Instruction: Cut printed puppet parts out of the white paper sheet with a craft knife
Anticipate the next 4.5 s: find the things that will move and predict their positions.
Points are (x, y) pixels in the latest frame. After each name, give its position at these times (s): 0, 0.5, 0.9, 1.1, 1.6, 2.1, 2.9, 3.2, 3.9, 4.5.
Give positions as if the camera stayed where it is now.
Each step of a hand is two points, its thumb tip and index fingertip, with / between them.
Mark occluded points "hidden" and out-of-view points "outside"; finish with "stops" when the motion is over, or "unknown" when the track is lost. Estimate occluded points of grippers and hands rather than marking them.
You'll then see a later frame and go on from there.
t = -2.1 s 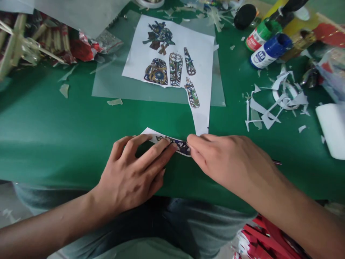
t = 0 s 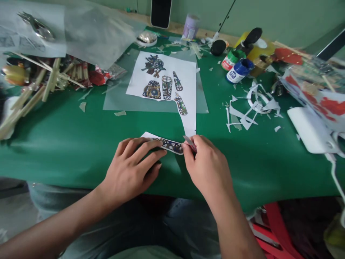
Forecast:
long patterned paper puppet part: (168, 145) (156, 138) (164, 142) (167, 146) (171, 154) (154, 142) (152, 155) (158, 155) stops
craft knife with dark red handle: (194, 147) (193, 158) (196, 161) (192, 155) (194, 162) (195, 150) (191, 140) (195, 143) (198, 146) (201, 152)
left hand: (156, 162)/(165, 154) (176, 147)/(168, 155) (177, 154)/(171, 161) (177, 159)/(172, 165) (175, 146)/(170, 153) (156, 140)/(156, 129) (147, 153)/(159, 151) (153, 155)/(162, 149) (152, 156)/(163, 146) (152, 156)/(162, 145)
right hand: (187, 144)/(186, 147) (177, 149)/(180, 159) (177, 149)/(174, 149) (170, 143)/(172, 154) (176, 147)/(178, 158) (184, 144)/(185, 151) (166, 136)/(170, 141) (170, 142)/(177, 151) (174, 144)/(177, 152) (175, 147)/(178, 155)

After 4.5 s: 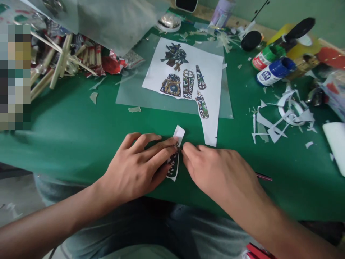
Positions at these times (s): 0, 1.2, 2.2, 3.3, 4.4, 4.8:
long patterned paper puppet part: (174, 160) (168, 143) (168, 145) (169, 145) (169, 145) (171, 139)
craft knife with dark red handle: (226, 164) (222, 155) (221, 153) (219, 157) (235, 169) (206, 148)
left hand: (167, 161)/(179, 149) (156, 141)/(176, 146) (164, 137)/(174, 145) (166, 139)/(174, 144) (165, 140)/(177, 143) (166, 131)/(180, 125)
right hand: (194, 153)/(195, 163) (189, 147)/(198, 158) (194, 147)/(195, 155) (194, 148)/(187, 149) (205, 157)/(205, 166) (192, 144)/(192, 140)

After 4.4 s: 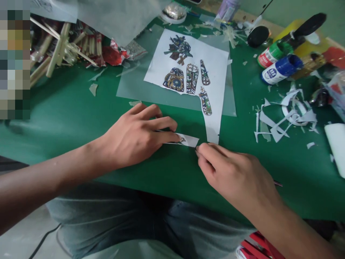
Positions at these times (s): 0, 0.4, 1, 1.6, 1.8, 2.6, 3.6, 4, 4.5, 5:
long patterned paper puppet part: (170, 141) (173, 135) (178, 132) (178, 130) (178, 131) (179, 129) (179, 129) (179, 128) (181, 127) (184, 129)
craft knife with dark red handle: (237, 166) (208, 145) (206, 139) (218, 148) (230, 151) (232, 151) (233, 152) (236, 154) (258, 166) (229, 148)
thin white paper border offcut: hidden hidden hidden hidden hidden hidden hidden hidden (196, 122) (192, 127)
left hand: (166, 136)/(178, 140) (168, 126)/(182, 121) (177, 138)/(185, 138) (172, 145)/(191, 141) (175, 146)/(191, 141) (174, 145)/(192, 141) (172, 145)/(192, 141) (175, 144)/(190, 139) (175, 145)/(190, 140) (169, 147)/(187, 149)
right hand: (206, 153)/(206, 164) (194, 140)/(193, 137) (195, 136)/(196, 136) (206, 139)/(206, 146) (204, 139)/(206, 147) (202, 139)/(205, 146) (204, 138)/(204, 147) (204, 140)/(205, 148) (222, 152)/(227, 162) (202, 143)/(203, 150)

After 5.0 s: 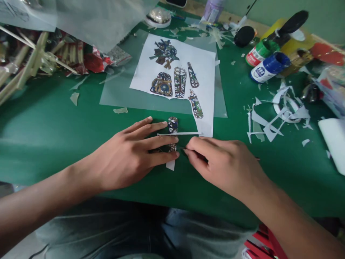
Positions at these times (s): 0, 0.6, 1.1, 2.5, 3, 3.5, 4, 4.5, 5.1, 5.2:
long patterned paper puppet part: (173, 136) (174, 136) (173, 137) (167, 147) (167, 147) (167, 148) (168, 148) (166, 150) (163, 147) (164, 148)
craft knife with dark red handle: (220, 154) (221, 156) (229, 160) (216, 162) (217, 162) (218, 160) (220, 160) (245, 171) (215, 160) (215, 161)
thin white paper border offcut: (181, 134) (179, 135) (179, 137) (174, 141) stops
left hand: (158, 156)/(177, 157) (158, 155)/(176, 157) (157, 154)/(176, 153) (159, 163)/(171, 152) (159, 163)/(172, 151) (160, 163)/(172, 151) (161, 163)/(172, 149) (158, 164)/(172, 153) (153, 161)/(168, 153) (152, 162)/(168, 156)
right hand: (192, 150)/(195, 157) (191, 150)/(193, 159) (197, 153)/(200, 163) (185, 149)/(185, 155) (186, 150)/(184, 153) (186, 150)/(183, 152) (190, 152)/(186, 157) (210, 160)/(208, 164) (187, 156)/(189, 163) (188, 156)/(189, 163)

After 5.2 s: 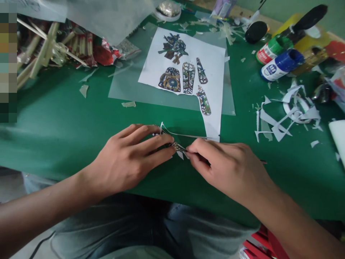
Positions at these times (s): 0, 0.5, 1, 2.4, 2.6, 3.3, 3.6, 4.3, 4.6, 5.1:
long patterned paper puppet part: (171, 142) (170, 143) (170, 145) (181, 162) (181, 163) (187, 163) (187, 163) (188, 163) (188, 163) (174, 159)
craft knife with dark red handle: (223, 156) (225, 160) (227, 166) (220, 162) (221, 163) (227, 165) (227, 165) (228, 166) (231, 165) (212, 146)
left hand: (159, 155)/(174, 150) (158, 153)/(177, 150) (159, 154)/(178, 151) (176, 162)/(182, 154) (177, 165)/(184, 156) (176, 167)/(186, 154) (176, 167)/(186, 155) (177, 166)/(185, 156) (177, 166)/(183, 158) (172, 159)/(173, 157)
right hand: (195, 150)/(195, 158) (196, 153)/(198, 163) (196, 156)/(197, 165) (199, 149)/(201, 153) (199, 148)/(200, 154) (194, 147)/(196, 155) (194, 147)/(196, 155) (197, 149)/(196, 158) (201, 150)/(198, 159) (194, 142)/(192, 132)

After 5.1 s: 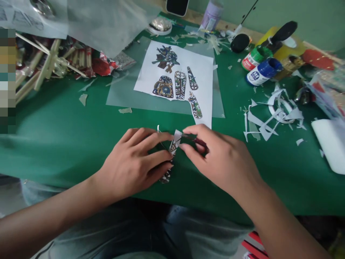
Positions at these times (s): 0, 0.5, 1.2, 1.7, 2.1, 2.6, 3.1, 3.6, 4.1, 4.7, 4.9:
long patterned paper puppet part: (169, 161) (166, 160) (163, 160) (161, 158) (163, 149) (203, 134) (226, 150) (200, 123) (203, 72) hidden hidden
craft knife with dark red handle: (204, 147) (202, 138) (196, 134) (183, 148) (192, 147) (241, 134) (259, 143) (233, 135) (209, 97) (234, 125) (227, 127)
white paper sheet with printed puppet parts: (179, 79) (179, 79) (179, 79) (179, 79) (179, 79) (179, 79) (179, 75) (205, 10) outside (180, 105) (179, 109)
translucent plastic sheet: (169, 83) (169, 83) (169, 83) (169, 83) (169, 83) (169, 83) (169, 78) (194, 20) outside (163, 100) (162, 100)
thin white paper border offcut: (176, 137) (174, 134) (174, 129) (197, 117) stops
left hand: (167, 161)/(168, 159) (163, 158)/(159, 135) (160, 160)/(161, 147) (165, 155)/(164, 132) (168, 146)/(166, 145) (192, 135)/(192, 129) (159, 112)/(180, 95) (163, 48)/(159, 44) (152, 41)/(152, 46) (166, 135)/(178, 126) (154, 137)/(166, 143)
right hand: (187, 144)/(185, 135) (188, 136)/(192, 140) (187, 133)/(187, 133) (173, 150)/(173, 144) (172, 148)/(186, 151) (217, 130)/(209, 121) (241, 142)/(238, 141) (213, 109)/(210, 110) (207, 69)/(211, 68) (232, 115)/(224, 112) (227, 120)/(218, 118)

